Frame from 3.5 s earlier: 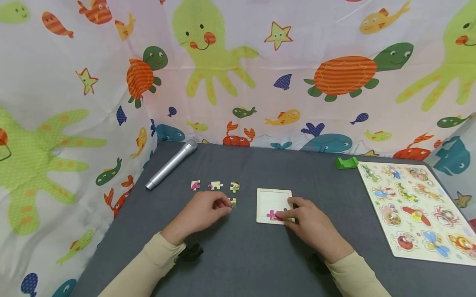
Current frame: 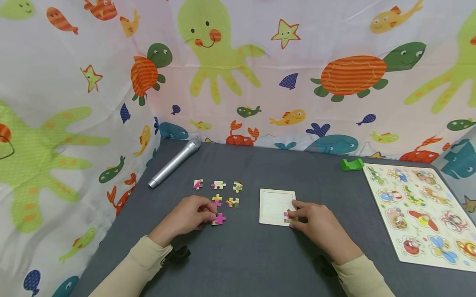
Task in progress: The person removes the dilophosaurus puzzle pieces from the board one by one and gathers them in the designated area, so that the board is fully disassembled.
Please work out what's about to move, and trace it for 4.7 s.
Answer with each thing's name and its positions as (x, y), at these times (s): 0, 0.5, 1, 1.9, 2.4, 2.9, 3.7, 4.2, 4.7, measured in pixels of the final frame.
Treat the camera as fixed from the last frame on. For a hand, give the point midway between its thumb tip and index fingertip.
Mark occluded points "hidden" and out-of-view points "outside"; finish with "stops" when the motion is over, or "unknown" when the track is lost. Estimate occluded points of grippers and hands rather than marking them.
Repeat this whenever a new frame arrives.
green and pink corner jigsaw piece: (289, 217) (289, 217) (289, 217) (290, 216) (290, 215) (289, 215) (290, 216) (287, 215) (244, 220)
left hand: (219, 215) (215, 216) (234, 213) (291, 214) (292, 214) (291, 215) (291, 210) (288, 207) (247, 212)

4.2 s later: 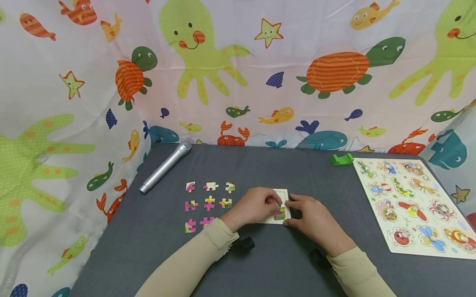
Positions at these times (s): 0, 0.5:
green and pink corner jigsaw piece: (280, 214) (237, 220)
left hand: (280, 205) (239, 213)

